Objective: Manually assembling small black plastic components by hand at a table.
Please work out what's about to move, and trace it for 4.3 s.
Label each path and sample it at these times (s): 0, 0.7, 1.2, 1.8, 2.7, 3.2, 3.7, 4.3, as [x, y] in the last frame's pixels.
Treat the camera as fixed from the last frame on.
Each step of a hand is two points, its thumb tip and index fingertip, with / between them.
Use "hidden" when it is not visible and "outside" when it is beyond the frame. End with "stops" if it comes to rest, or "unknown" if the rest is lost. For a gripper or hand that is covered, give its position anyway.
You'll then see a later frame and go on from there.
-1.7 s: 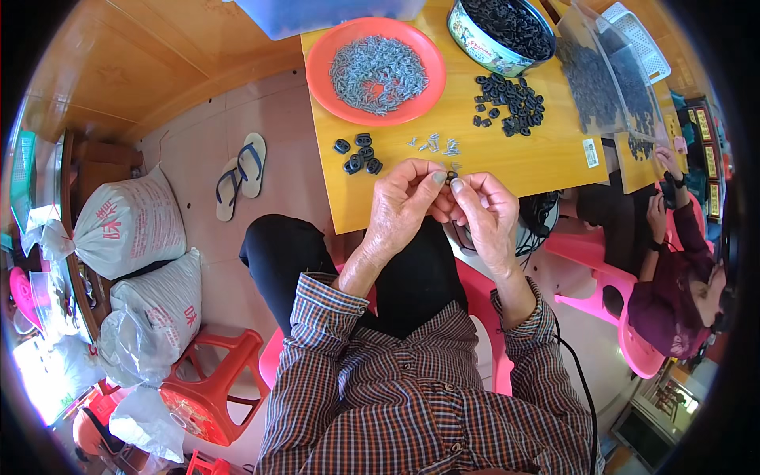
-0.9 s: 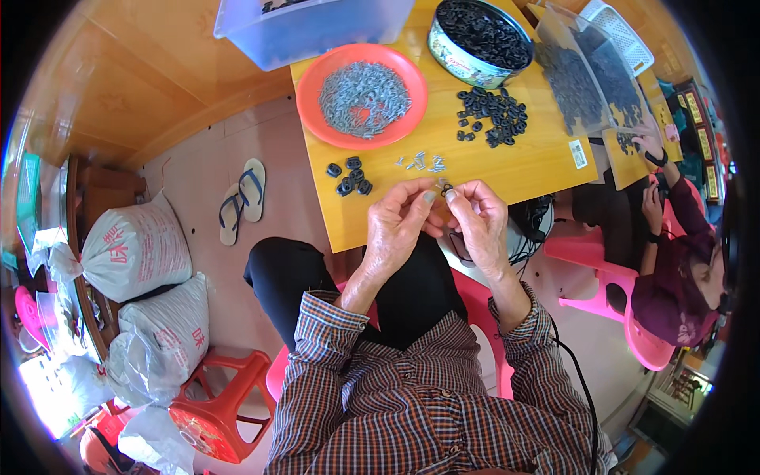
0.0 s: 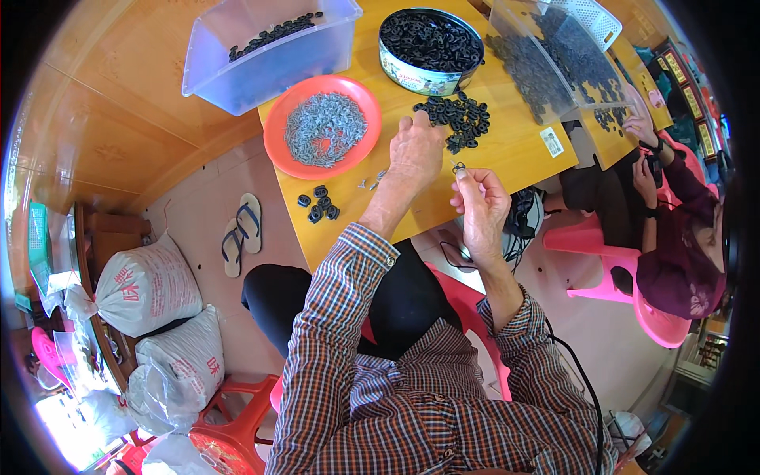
small black plastic insert with pin: [460, 169] [449, 174] [430, 190] [425, 192] [417, 202] [416, 204] [421, 196] [424, 192]
black oval plastic housing: hidden [402, 184] [397, 194] [409, 202] [399, 198] [398, 199] [395, 202] [401, 204]
left hand: [436, 145]/[439, 136] [397, 187]/[398, 171] [395, 202]/[397, 186] [405, 211]/[408, 196] [394, 209]/[397, 184] [393, 211]/[397, 185] [392, 207]/[395, 195] [400, 209]/[399, 196]
right hand: [465, 173]/[460, 177] [454, 179]/[451, 184] [435, 194]/[435, 200] [431, 196]/[427, 201] [422, 204]/[425, 213] [421, 207]/[423, 213] [428, 201]/[425, 206] [431, 194]/[427, 204]

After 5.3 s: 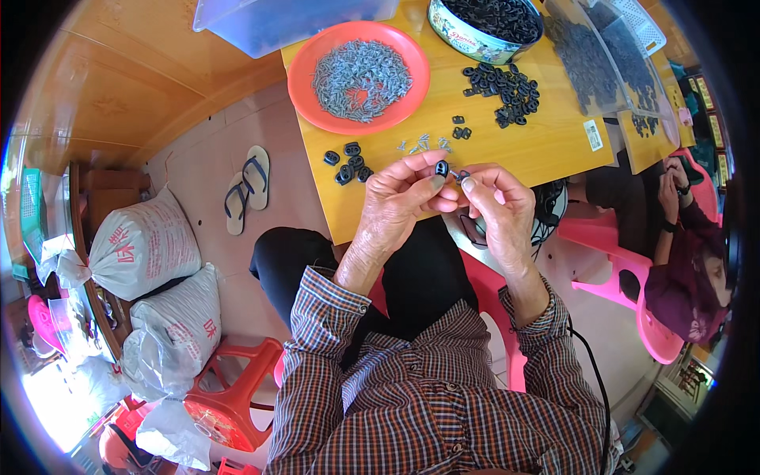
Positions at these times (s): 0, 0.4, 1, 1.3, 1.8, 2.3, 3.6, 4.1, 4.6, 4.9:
left hand: [435, 181]/[440, 154] [437, 183]/[442, 156] [440, 185]/[446, 162] [442, 186]/[448, 163] [440, 188]/[447, 168] [439, 190]/[447, 173] [440, 188]/[446, 165] [440, 188]/[448, 170] [429, 176]/[433, 160] [429, 178]/[435, 159]

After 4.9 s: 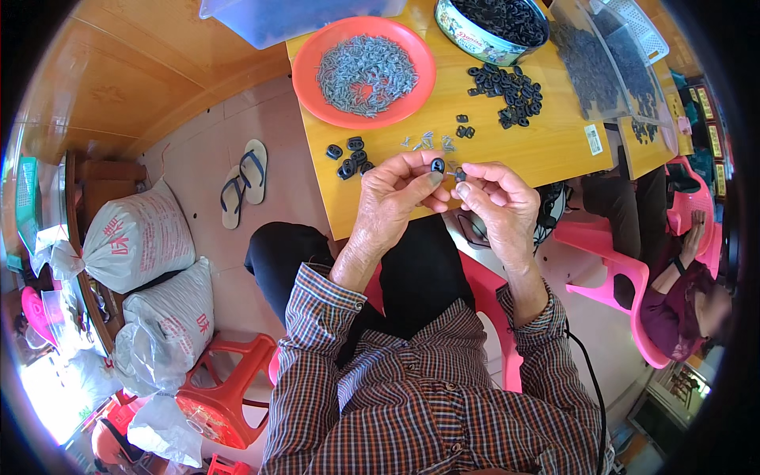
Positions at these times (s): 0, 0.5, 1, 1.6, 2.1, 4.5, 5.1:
black oval plastic housing: [437, 166] [440, 173] [438, 170] [439, 168] [442, 172] [448, 185] [445, 180]
left hand: [432, 175]/[438, 157] [434, 177]/[443, 162] [431, 174]/[441, 161] [433, 180]/[438, 153] [436, 182]/[442, 160] [440, 194]/[447, 175] [439, 193]/[444, 171]
right hand: [467, 187]/[467, 167] [471, 177]/[469, 175] [460, 184]/[461, 183] [461, 183]/[461, 190] stops

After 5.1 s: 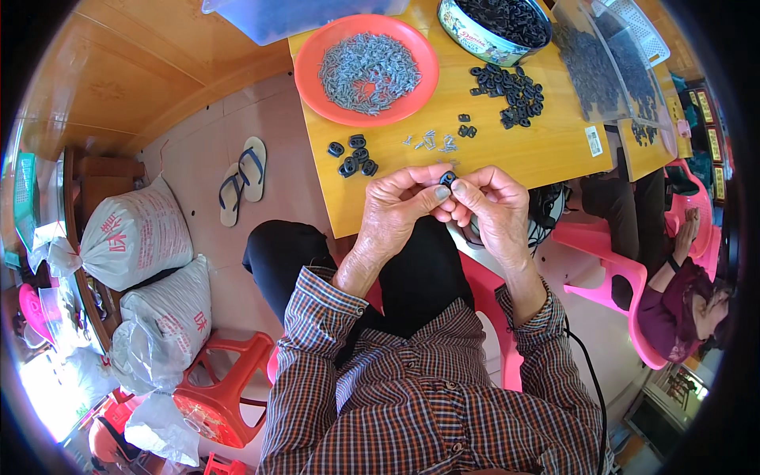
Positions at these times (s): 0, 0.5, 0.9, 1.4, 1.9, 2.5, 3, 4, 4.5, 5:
black oval plastic housing: [448, 179] [450, 185] [449, 186] [438, 192] [416, 245] [427, 260] [434, 278] [441, 292] [445, 294] [447, 290]
left hand: [441, 192]/[446, 170] [443, 195]/[449, 174] [442, 195]/[449, 177] [434, 205]/[437, 178] [418, 255]/[416, 228] [427, 268]/[431, 243] [433, 284]/[441, 260] [440, 300]/[447, 275] [444, 301]/[452, 281] [444, 297]/[449, 270]
right hand: [460, 184]/[462, 188] [459, 190]/[466, 189] [456, 193]/[466, 194] [451, 198]/[448, 193] [430, 248]/[429, 245] [440, 263]/[442, 263] [449, 277]/[448, 272] [450, 292]/[455, 289] [451, 292]/[458, 291] [467, 288]/[454, 286]

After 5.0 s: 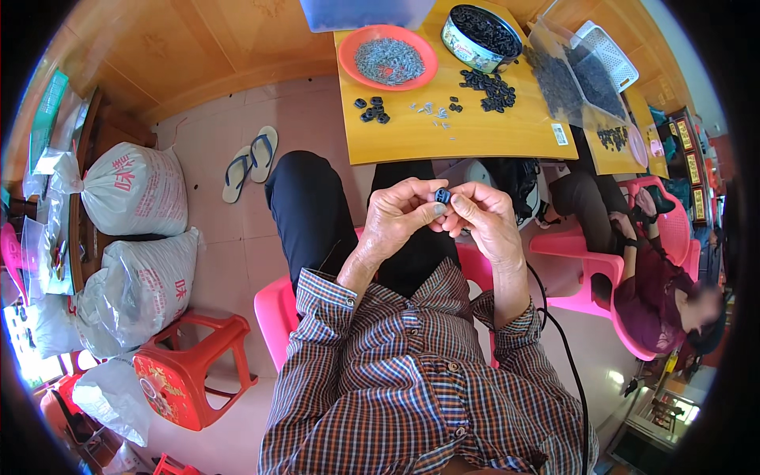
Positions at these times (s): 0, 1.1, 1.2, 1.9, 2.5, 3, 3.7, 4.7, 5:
black oval plastic housing: [443, 196] [443, 194] [443, 193] [418, 170] [386, 136] stops
small black plastic insert: [458, 108] [458, 108] [458, 108] [458, 108] [461, 108] [459, 115] [465, 118] [464, 122] [452, 125]
left hand: [440, 209]/[444, 185] [439, 202]/[444, 185] [438, 201]/[444, 184] [415, 176]/[420, 165] [379, 140]/[382, 132] [371, 136]/[370, 125] [413, 161]/[413, 151] [440, 141]/[440, 136] [435, 132]/[435, 125]
right hand: [459, 196]/[448, 199] [455, 198]/[455, 205] [454, 196]/[455, 204] [428, 172]/[429, 178] [468, 116]/[468, 111] [464, 120]/[468, 116] [468, 122]/[473, 120] [469, 125]/[464, 133] [458, 128]/[455, 139]

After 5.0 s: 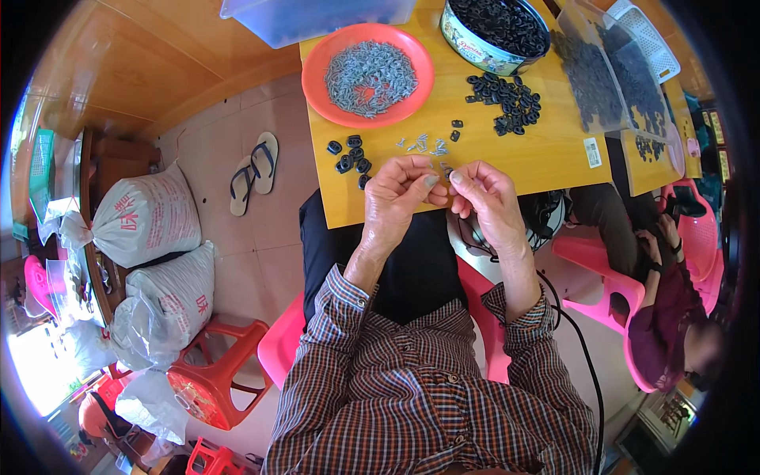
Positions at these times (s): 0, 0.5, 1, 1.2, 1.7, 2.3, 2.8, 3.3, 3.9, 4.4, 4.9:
small black plastic insert: [449, 173] [446, 170] [443, 172] [442, 173] [442, 177] [446, 172] [444, 172] [449, 174] [514, 156] [531, 157] [524, 158]
tiny grey pin: [438, 177] [440, 175] [440, 176] [440, 177] [438, 177] [441, 172] [438, 170] [443, 171] [507, 155] [521, 156] [515, 157]
handful of black oval plastic housings: hidden hidden hidden hidden hidden hidden [486, 88] [486, 88] [486, 88] [497, 86] [489, 130]
left hand: [430, 176]/[431, 166] [429, 177]/[429, 164] [431, 178]/[430, 166] [431, 179]/[431, 168] [429, 177]/[429, 165] [432, 175]/[437, 171] [431, 175]/[436, 174] [435, 179]/[440, 175] [475, 154]/[475, 147] [499, 109]/[506, 102] [475, 130]/[487, 124]
right hand: [458, 174]/[456, 184] [454, 174]/[453, 183] [454, 175]/[452, 184] [452, 178]/[451, 185] [452, 180]/[448, 183] [455, 177]/[453, 182] [450, 178]/[448, 182] [451, 181]/[450, 185] [510, 161]/[504, 169] [529, 164]/[521, 169] [523, 161]/[516, 168]

